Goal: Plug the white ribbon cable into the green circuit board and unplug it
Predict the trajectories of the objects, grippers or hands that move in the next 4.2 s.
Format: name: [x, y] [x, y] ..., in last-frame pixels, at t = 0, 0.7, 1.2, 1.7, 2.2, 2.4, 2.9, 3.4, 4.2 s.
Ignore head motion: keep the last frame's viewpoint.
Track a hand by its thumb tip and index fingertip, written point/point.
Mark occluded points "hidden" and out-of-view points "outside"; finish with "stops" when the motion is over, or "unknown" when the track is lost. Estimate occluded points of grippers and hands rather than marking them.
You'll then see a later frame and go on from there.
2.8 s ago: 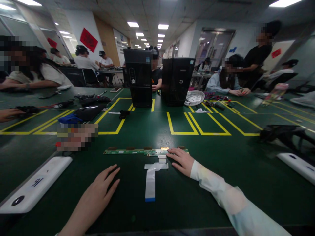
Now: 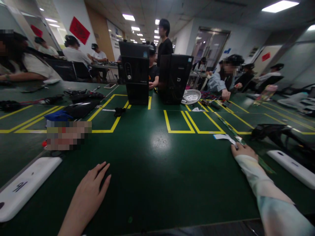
white ribbon cable with blue tip: [224, 137] [225, 136] [226, 139] [213, 140] [172, 154] [151, 165] [126, 190] stops
right hand: [231, 144]/[236, 143] [235, 142]/[237, 142] [236, 142]/[238, 143] [217, 146]/[216, 141] [180, 157]/[175, 150] [159, 170]/[154, 160] [137, 199]/[129, 183] [183, 142]/[183, 132] [236, 142]/[244, 145]

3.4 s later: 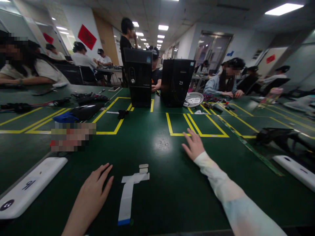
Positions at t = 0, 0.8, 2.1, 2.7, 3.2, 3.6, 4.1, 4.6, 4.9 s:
long green circuit board: [239, 137] [240, 137] [203, 150] [167, 152] [145, 153] [145, 153] [148, 154] stops
white ribbon cable with blue tip: [128, 191] [128, 191] [128, 191] [128, 191] [128, 191] [128, 191] [130, 189] [149, 183] [155, 175]
left hand: [111, 179]/[110, 167] [111, 178]/[111, 166] [112, 179]/[110, 166] [111, 179]/[110, 166] [112, 178]/[111, 166] [112, 179]/[110, 166] [134, 186]/[138, 171] [165, 190]/[164, 172] [169, 181]/[168, 166]
right hand: [184, 145]/[185, 135] [240, 146]/[248, 149] [238, 170]/[238, 161] [202, 161]/[199, 151] [178, 162]/[178, 153] [174, 160]/[169, 154] [173, 164]/[168, 156] stops

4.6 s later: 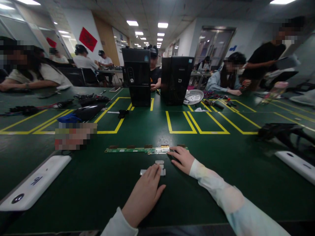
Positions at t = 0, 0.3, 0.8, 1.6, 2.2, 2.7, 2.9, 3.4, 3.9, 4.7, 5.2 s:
long green circuit board: [147, 151] [147, 149] [146, 147] [146, 146] [146, 147] [145, 150] [145, 151] [142, 151] [168, 153] [212, 148] [234, 145]
white ribbon cable with blue tip: [149, 180] [155, 172] [154, 170] [155, 169] [155, 169] [152, 173] [152, 173] [152, 174] [179, 177] [208, 159] [223, 150]
left hand: [163, 185]/[163, 168] [168, 177]/[167, 163] [169, 176]/[167, 162] [171, 175]/[166, 161] [170, 173]/[167, 160] [154, 168]/[152, 154] [124, 177]/[121, 163] [116, 173]/[113, 162] stops
right hand: [172, 160]/[167, 153] [172, 160]/[167, 153] [173, 160]/[167, 153] [173, 161]/[167, 153] [173, 162]/[167, 153] [173, 161]/[168, 153] [172, 161]/[165, 156] [165, 169]/[159, 158] [193, 176]/[187, 162] unknown

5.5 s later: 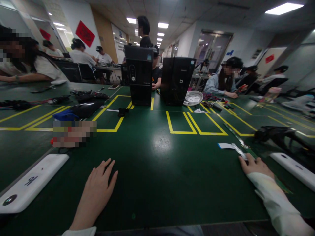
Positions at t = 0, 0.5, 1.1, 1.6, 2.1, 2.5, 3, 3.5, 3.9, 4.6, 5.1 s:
long green circuit board: [244, 145] [243, 144] [244, 146] [244, 146] [244, 146] [244, 146] [244, 146] [244, 146] [245, 146] [231, 152] [204, 148]
white ribbon cable with blue tip: [230, 146] [229, 149] [208, 149] [157, 158] [128, 193] [128, 191] stops
right hand: [241, 156]/[247, 156] [241, 155]/[246, 157] [218, 157]/[216, 149] [168, 162]/[163, 152] [143, 193]/[136, 177] [144, 192]/[136, 177] [158, 168]/[153, 152] [224, 142]/[234, 141] [231, 144]/[242, 148] [227, 159]/[229, 153] [206, 161]/[204, 151]

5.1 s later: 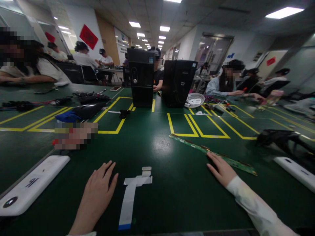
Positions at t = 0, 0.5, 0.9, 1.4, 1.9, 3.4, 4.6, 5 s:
long green circuit board: [207, 151] [164, 148] [157, 151] [156, 151] [150, 155] stops
white ribbon cable with blue tip: [130, 193] [130, 193] [130, 193] [130, 193] [132, 192] [156, 176] [155, 175] [157, 173]
left hand: [116, 175]/[113, 164] [116, 175]/[113, 164] [116, 175]/[113, 164] [116, 175]/[113, 164] [136, 187]/[141, 174] [168, 178]/[170, 167] [167, 176]/[170, 166] [167, 176]/[169, 163]
right hand: [208, 164]/[206, 154] [166, 166]/[165, 153] [160, 171]/[158, 155] [184, 162]/[179, 152] [174, 170]/[171, 156] [173, 167]/[168, 157] [174, 170]/[168, 158] [174, 170]/[168, 158]

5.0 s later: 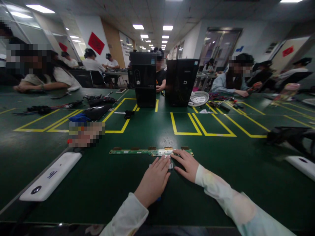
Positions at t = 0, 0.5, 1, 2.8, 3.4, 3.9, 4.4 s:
long green circuit board: [151, 152] [151, 152] [151, 152] [253, 167] [253, 146] stops
white ribbon cable with blue tip: [160, 170] [156, 176] [157, 176] [232, 167] [237, 147] [239, 152] [236, 152]
left hand: [168, 173]/[171, 161] [131, 175]/[134, 163] [134, 173]/[135, 161] stops
right hand: [176, 167]/[171, 156] [176, 167]/[170, 156] [168, 171]/[163, 160] [249, 184]/[255, 177] [252, 155]/[258, 156] [252, 156]/[257, 157] [246, 158]/[248, 156]

